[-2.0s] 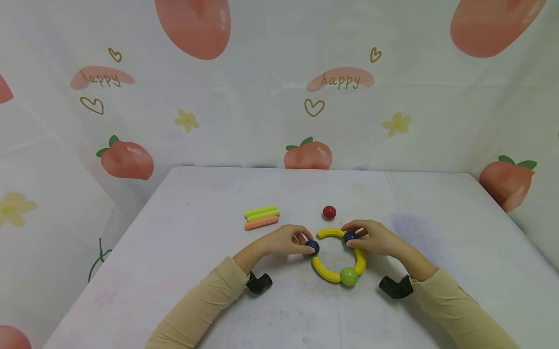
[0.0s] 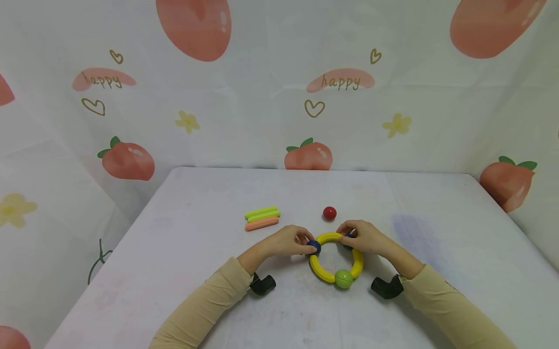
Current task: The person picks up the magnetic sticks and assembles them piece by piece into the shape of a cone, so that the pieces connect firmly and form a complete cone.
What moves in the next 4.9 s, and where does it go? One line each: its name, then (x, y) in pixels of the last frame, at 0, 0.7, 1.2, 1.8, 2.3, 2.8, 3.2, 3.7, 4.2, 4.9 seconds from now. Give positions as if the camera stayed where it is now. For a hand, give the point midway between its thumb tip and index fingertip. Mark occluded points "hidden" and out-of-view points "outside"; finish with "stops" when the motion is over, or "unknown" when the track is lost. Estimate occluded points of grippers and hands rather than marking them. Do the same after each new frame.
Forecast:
yellow magnetic ring with green and blue balls: (336, 259) (327, 252) (320, 247) stops
dark blue magnetic ball: (314, 248) (306, 238) (304, 229) stops
orange magnetic stick: (262, 224) (262, 224) (262, 224) (262, 224) (262, 224) (264, 224) (265, 225) (266, 225) (272, 227) (281, 225)
left hand: (313, 248) (305, 238) (302, 232) (303, 232) (299, 227) (279, 215) (273, 217) (271, 223) (278, 224) (285, 219)

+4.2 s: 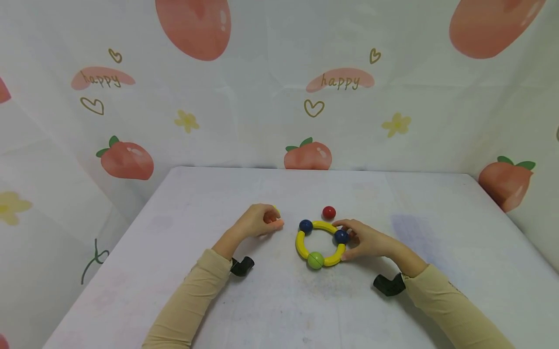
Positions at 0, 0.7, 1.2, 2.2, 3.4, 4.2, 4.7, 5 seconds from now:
orange magnetic stick: (272, 227) (281, 224) (289, 217) (306, 208) stops
left hand: (277, 224) (285, 219) (291, 210) (304, 202) (306, 205) (293, 208) (273, 208) (268, 211)

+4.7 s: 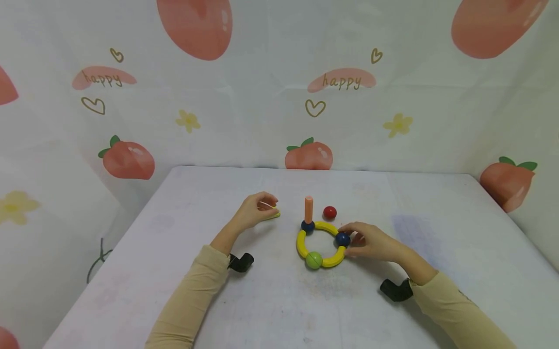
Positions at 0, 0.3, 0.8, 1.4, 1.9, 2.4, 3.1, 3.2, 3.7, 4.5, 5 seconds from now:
dark blue magnetic ball: (307, 227) (308, 227) (315, 225) (318, 222) (319, 220) (318, 220) (318, 220) (318, 220) (318, 220) (319, 220) (324, 223)
orange magnetic stick: (308, 209) (309, 209) (315, 208) (320, 205) (320, 203) (320, 202) (321, 202) (321, 202) (321, 202) (321, 203) (328, 205)
lime green magnetic stick: (274, 215) (274, 214) (270, 217) (269, 222) (277, 221) (288, 221) (299, 227) (299, 226) (303, 228) (305, 230) (300, 226)
left hand: (275, 208) (269, 211) (265, 216) (266, 220) (273, 218) (284, 217) (295, 225) (295, 226) (299, 229) (301, 235) (296, 233)

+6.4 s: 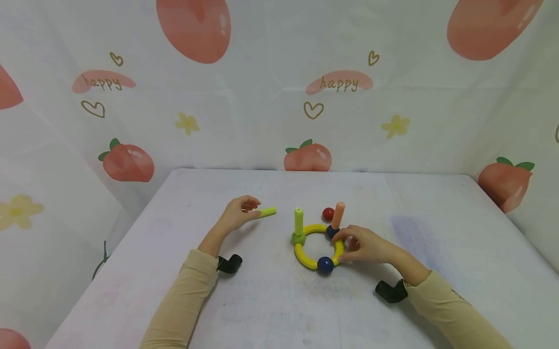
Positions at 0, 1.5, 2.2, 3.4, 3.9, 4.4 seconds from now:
yellow magnetic ring with green and blue balls: (319, 247) (313, 238) (310, 237) stops
lime green magnetic stick: (299, 221) (299, 206) (298, 204) (296, 200) stops
lime green magnetic stick: (263, 212) (267, 215) (279, 220) (295, 233) (297, 230) (298, 230)
left hand: (257, 210) (260, 218) (276, 227) (293, 238) (295, 236) (297, 242)
right hand: (336, 254) (327, 249) (325, 247) (320, 246) stops

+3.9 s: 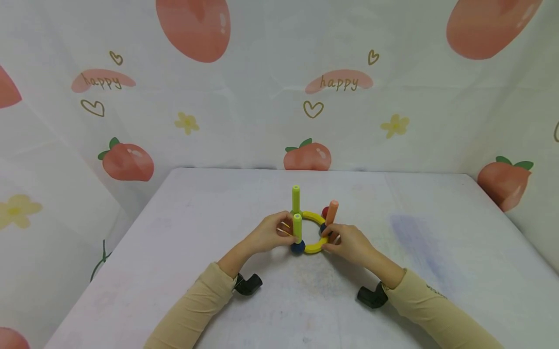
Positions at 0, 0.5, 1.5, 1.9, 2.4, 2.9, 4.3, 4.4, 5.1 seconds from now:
yellow magnetic ring with green and blue balls: (308, 233) (309, 233) (300, 227) (294, 225) (288, 225) (285, 224) (306, 228) (307, 229) (321, 234)
dark blue magnetic ball: (324, 229) (324, 229) (317, 229) (312, 231) (302, 233) (295, 234) (316, 241) (319, 242) (333, 249)
orange magnetic stick: (332, 212) (331, 212) (321, 212) (314, 215) (305, 218) (297, 220) (319, 226) (322, 227) (339, 234)
lime green magnetic stick: (296, 199) (295, 199) (291, 193) (292, 191) (291, 191) (292, 191) (314, 194) (317, 195) (332, 202)
lime green magnetic stick: (297, 228) (298, 228) (284, 219) (277, 215) (268, 209) (264, 205) (286, 209) (288, 210) (303, 215)
red magnetic ball: (326, 212) (326, 212) (326, 212) (326, 212) (326, 212) (328, 214) (335, 196) (336, 194) (339, 183)
left hand: (295, 235) (297, 241) (285, 237) (277, 233) (266, 225) (261, 220) (283, 224) (285, 225) (299, 230)
right hand: (320, 245) (320, 245) (312, 245) (321, 238) (331, 215) (325, 211) (332, 197) (333, 193) (335, 182)

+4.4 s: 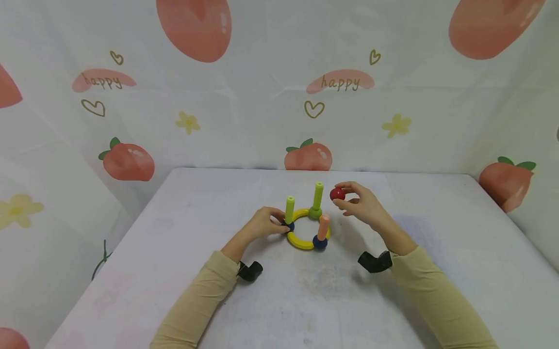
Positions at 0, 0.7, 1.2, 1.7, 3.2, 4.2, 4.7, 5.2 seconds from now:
yellow magnetic ring with green and blue balls: (308, 230) (322, 235) (323, 236) (323, 235) (323, 236) (323, 236) (324, 236) (322, 226)
dark blue magnetic ball: (320, 242) (334, 250) (335, 250) (336, 250) (336, 250) (336, 250) (338, 249) (338, 233)
orange magnetic stick: (323, 228) (340, 235) (341, 235) (341, 235) (336, 228) (334, 230) (334, 228) (331, 215)
lime green magnetic stick: (318, 196) (333, 202) (334, 204) (333, 205) (331, 210) hidden hidden hidden
lime green magnetic stick: (289, 210) (304, 216) (305, 216) (306, 216) (306, 214) (315, 219) (314, 220) (312, 212)
red magnetic ball: (337, 195) (340, 184) (338, 186) (337, 189) (337, 198) (330, 205) (328, 204) (324, 194)
left hand: (286, 225) (300, 231) (301, 232) (301, 232) (305, 223) (311, 227) (309, 230) (305, 225)
right hand: (334, 194) (337, 182) (336, 185) (337, 194) (332, 206) (325, 209) (323, 209) (319, 198)

